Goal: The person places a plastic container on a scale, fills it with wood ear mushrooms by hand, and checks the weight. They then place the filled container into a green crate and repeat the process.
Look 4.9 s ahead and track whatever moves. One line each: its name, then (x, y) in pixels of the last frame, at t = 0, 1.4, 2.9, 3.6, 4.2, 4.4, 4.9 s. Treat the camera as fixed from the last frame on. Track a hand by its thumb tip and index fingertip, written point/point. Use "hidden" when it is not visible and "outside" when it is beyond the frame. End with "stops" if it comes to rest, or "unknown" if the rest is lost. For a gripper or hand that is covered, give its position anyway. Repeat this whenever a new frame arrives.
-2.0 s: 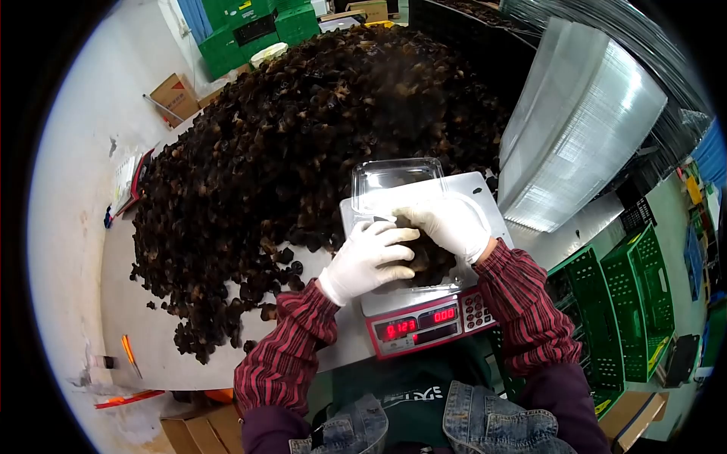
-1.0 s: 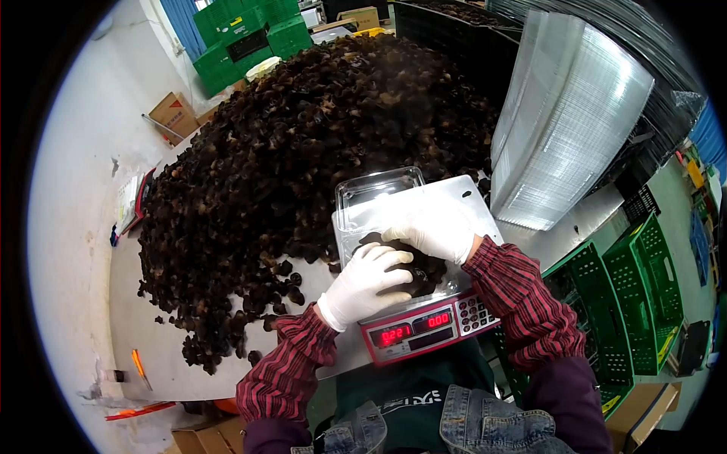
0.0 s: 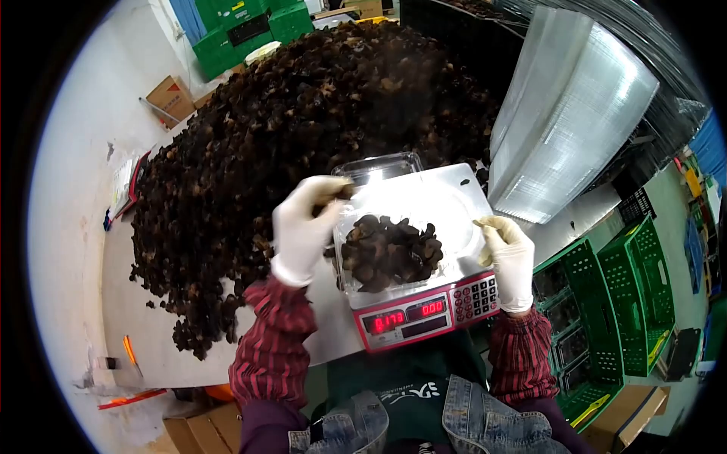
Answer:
clear plastic clamshell container: (389, 230) (389, 230) (389, 230) (391, 228) (391, 255) (385, 259) (595, 338)
left hand: (339, 202)/(344, 183) (331, 239)/(334, 237) (291, 280)/(293, 259) (394, 246)/(406, 239) (345, 284)/(335, 257) (351, 289)/(332, 254) (416, 306)/(421, 282)
right hand: (487, 226)/(479, 221) (476, 254)/(472, 246) (475, 242)/(470, 243) (443, 262)/(456, 246) (445, 261)/(439, 250) (445, 270)/(442, 248) (604, 362)/(596, 362)

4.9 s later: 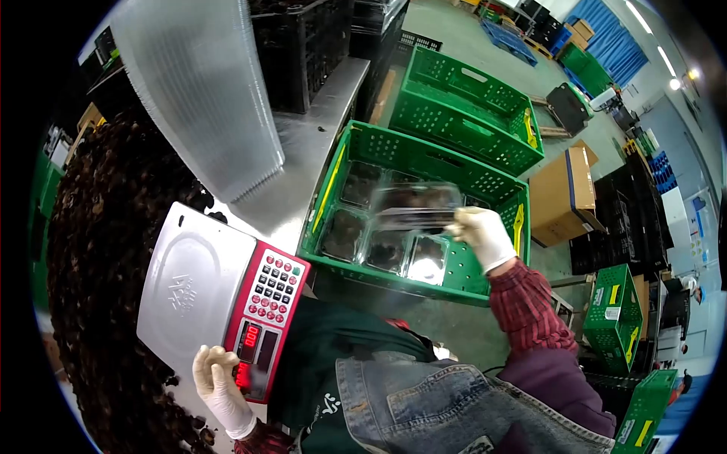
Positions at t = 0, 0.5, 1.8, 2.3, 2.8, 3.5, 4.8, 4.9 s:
clear plastic clamshell container: (415, 207) (476, 270) hidden hidden hidden hidden hidden hidden
left hand: (216, 365)/(204, 343) (203, 395)/(199, 381) (197, 392)/(183, 388) unknown
right hand: (459, 210)/(452, 217) (480, 265)/(489, 276) unknown

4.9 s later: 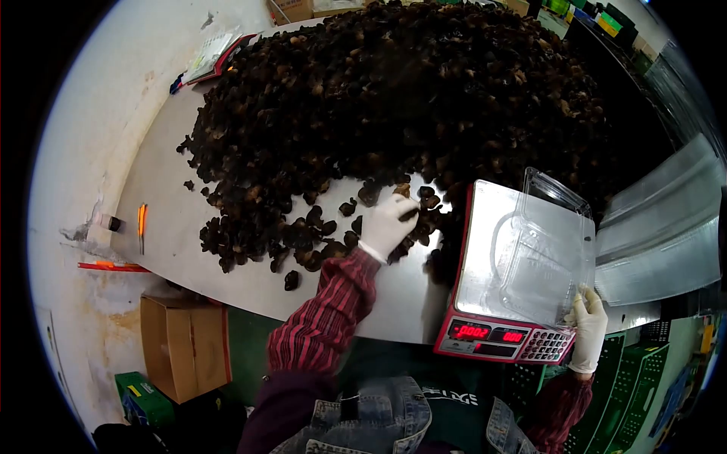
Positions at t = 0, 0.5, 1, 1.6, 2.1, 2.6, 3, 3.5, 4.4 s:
clear plastic clamshell container: (545, 250) (538, 239) (535, 247) (535, 247) (535, 247) (535, 247) (535, 247) (535, 247) (527, 246)
handful of wood ear mushrooms: (409, 212) (533, 263) (524, 279) (524, 279) (524, 279) (524, 279) (524, 279) hidden hidden
left hand: (416, 215)/(417, 205) (542, 309)/(564, 295) (407, 185)/(413, 178) (199, 231)/(185, 210) (414, 201)/(413, 176) (416, 311)/(429, 272) (427, 246)/(442, 233) (517, 261)/(542, 247) (536, 306)/(555, 261)
right hand: (578, 294)/(579, 285) (565, 292)/(567, 281) (579, 293)/(575, 287) (599, 305)/(594, 300) (595, 312)/(590, 307) (590, 307)/(583, 305) (570, 301)/(569, 297) (556, 293)/(556, 281) (548, 305)/(577, 283)

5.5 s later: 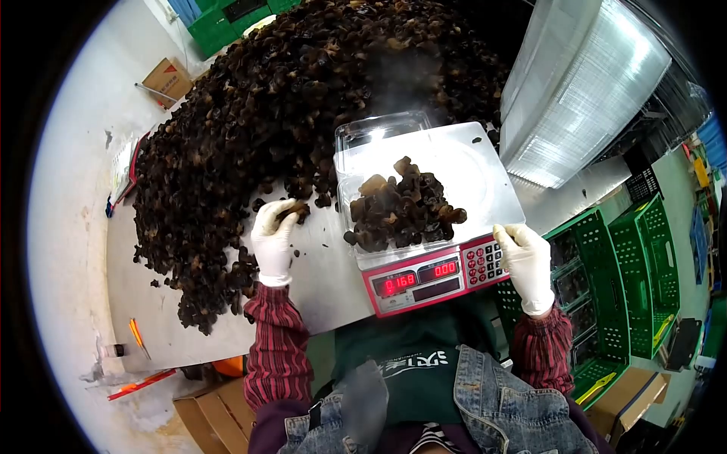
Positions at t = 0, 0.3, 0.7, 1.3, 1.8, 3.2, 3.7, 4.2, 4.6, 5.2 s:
clear plastic clamshell container: (394, 190) (396, 187) (393, 177) (394, 212) (534, 253) hidden hidden hidden hidden hidden
clear plastic clamshell container: hidden hidden hidden hidden hidden hidden hidden hidden (421, 177) (396, 179)
left hand: (294, 215)/(292, 202) (394, 234)/(403, 214) (329, 144)/(312, 113) (346, 251)/(334, 230) (429, 283)/(424, 247) (309, 210)/(305, 200) (330, 173)/(329, 149) unknown
right hand: (495, 231)/(497, 233) (454, 226)/(459, 224) (443, 215)/(448, 212) (448, 230)/(447, 229) (578, 274)/(572, 268) (641, 24)/(639, 29) (643, 19)/(640, 26) unknown

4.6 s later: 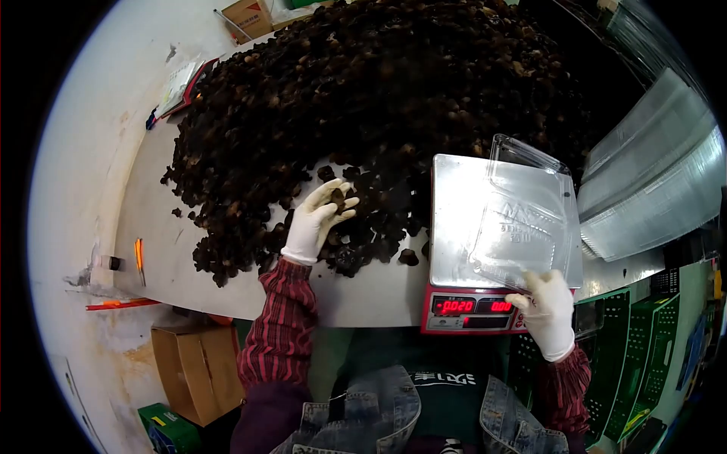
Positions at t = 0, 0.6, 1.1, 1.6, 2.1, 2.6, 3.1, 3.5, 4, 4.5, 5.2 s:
clear plastic clamshell container: (523, 216) (503, 209) (503, 209) (503, 209) (503, 209) (503, 209) (504, 214) (503, 209) (497, 217) stops
handful of wood ear mushrooms: hidden (345, 249) (354, 230) (517, 227) (498, 246) (498, 246) hidden hidden hidden hidden hidden
left hand: (332, 204)/(337, 179) (319, 235)/(309, 200) (364, 238)/(366, 223) (505, 252)/(519, 236) (439, 192)/(438, 168) (380, 222)/(381, 213) (511, 246)/(527, 228) (505, 274)/(533, 248) (353, 218)/(358, 204) (404, 210)/(408, 201) (435, 188)/(435, 163)
right hand: (513, 294)/(526, 278) (587, 278)/(585, 275) (578, 267)/(584, 261) (545, 253)/(550, 242) (552, 250)/(550, 244) (557, 252)/(561, 245) (550, 246)/(554, 236) (545, 245)/(545, 223) (579, 271)/(578, 258) (564, 278)/(562, 267) (547, 273)/(548, 263)

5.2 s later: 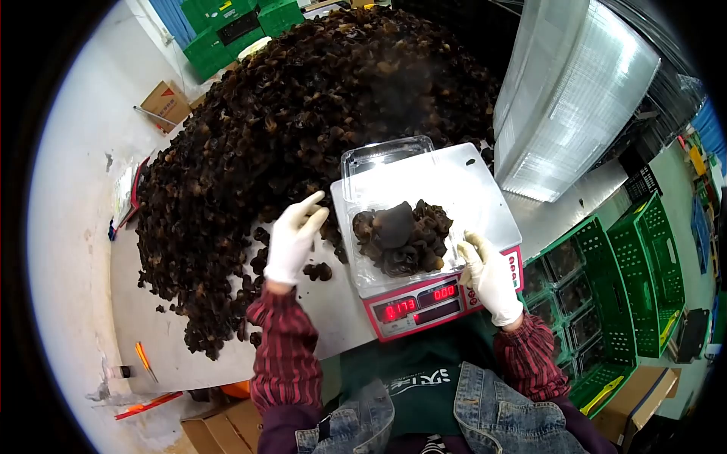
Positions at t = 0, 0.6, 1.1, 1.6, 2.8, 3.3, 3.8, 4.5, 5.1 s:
clear plastic clamshell container: (398, 216) (400, 242) (554, 265) (529, 280) hidden hidden hidden hidden hidden
left hand: (328, 217)/(324, 194) (355, 287)/(342, 249) (407, 299)/(404, 272) (336, 287)/(340, 277) (285, 284)/(288, 266) unknown
right hand: (468, 246)/(470, 235) (455, 259)/(453, 235) (590, 292)/(584, 277) (552, 283)/(548, 286) (625, 24)/(628, 31) unknown

